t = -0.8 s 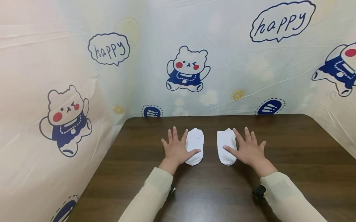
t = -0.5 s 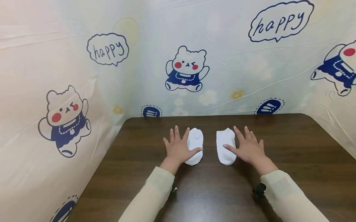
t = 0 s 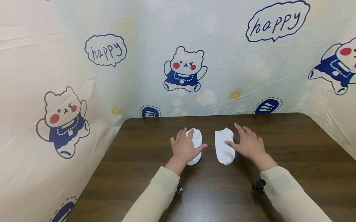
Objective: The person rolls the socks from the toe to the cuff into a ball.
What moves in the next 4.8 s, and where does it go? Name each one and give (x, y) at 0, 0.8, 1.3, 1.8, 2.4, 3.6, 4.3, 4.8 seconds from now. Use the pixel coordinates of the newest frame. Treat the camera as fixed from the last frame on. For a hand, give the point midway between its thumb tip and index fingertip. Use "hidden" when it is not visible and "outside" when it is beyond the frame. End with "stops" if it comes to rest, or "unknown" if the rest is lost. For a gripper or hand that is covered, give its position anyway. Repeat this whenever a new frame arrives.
left hand: (195, 137) (206, 140) (212, 144) (214, 145) (215, 148) (214, 154) (214, 159) (214, 160)

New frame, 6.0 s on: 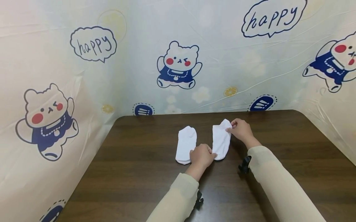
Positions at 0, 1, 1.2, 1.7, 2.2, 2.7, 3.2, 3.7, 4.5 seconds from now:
white ankle sock: (221, 140) (215, 136) (213, 136) (206, 136) (200, 138) (191, 139) (188, 139) (186, 140) (185, 142)
left hand: (209, 156) (203, 152) (201, 152) (193, 153) (187, 155) (179, 156) (176, 156) (174, 156) (173, 157)
right hand: (225, 128) (219, 122) (217, 122) (211, 123) (204, 124) (196, 125) (192, 125) (189, 126) (188, 129)

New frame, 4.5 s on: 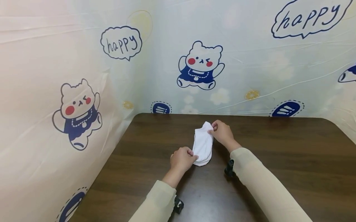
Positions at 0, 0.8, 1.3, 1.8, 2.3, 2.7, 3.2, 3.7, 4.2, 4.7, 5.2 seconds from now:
white ankle sock: (202, 149) (202, 149) (202, 149) (202, 149) (202, 149) (202, 149) (202, 149) (208, 155) (209, 155) (210, 156) (210, 157)
left hand: (190, 157) (189, 159) (189, 158) (188, 153) (190, 151) (193, 156) (193, 159) (192, 163) (192, 164) (193, 163) (194, 166)
right hand: (206, 130) (205, 133) (206, 133) (210, 128) (209, 129) (209, 133) (209, 139) (208, 144) (208, 147) (207, 149) (208, 153)

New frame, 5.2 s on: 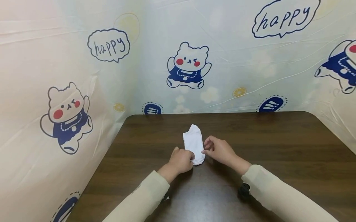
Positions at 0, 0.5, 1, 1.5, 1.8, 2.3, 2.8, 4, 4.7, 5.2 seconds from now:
white ankle sock: (194, 144) (194, 145) (195, 146) (197, 146) (201, 147) stops
left hand: (187, 163) (188, 164) (189, 163) (190, 161) (190, 157) (190, 161) (189, 163) (189, 161) (190, 156) (189, 160)
right hand: (199, 149) (198, 159) (198, 163) (198, 165) (198, 165) (198, 164) (198, 164) (197, 162) stops

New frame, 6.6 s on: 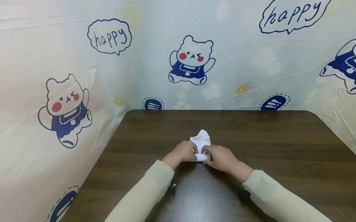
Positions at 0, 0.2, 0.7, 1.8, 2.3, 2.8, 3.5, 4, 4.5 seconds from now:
right hand: (199, 158) (199, 157) (199, 156) (201, 151) (201, 153) (201, 156) (201, 156) (200, 154) (201, 150)

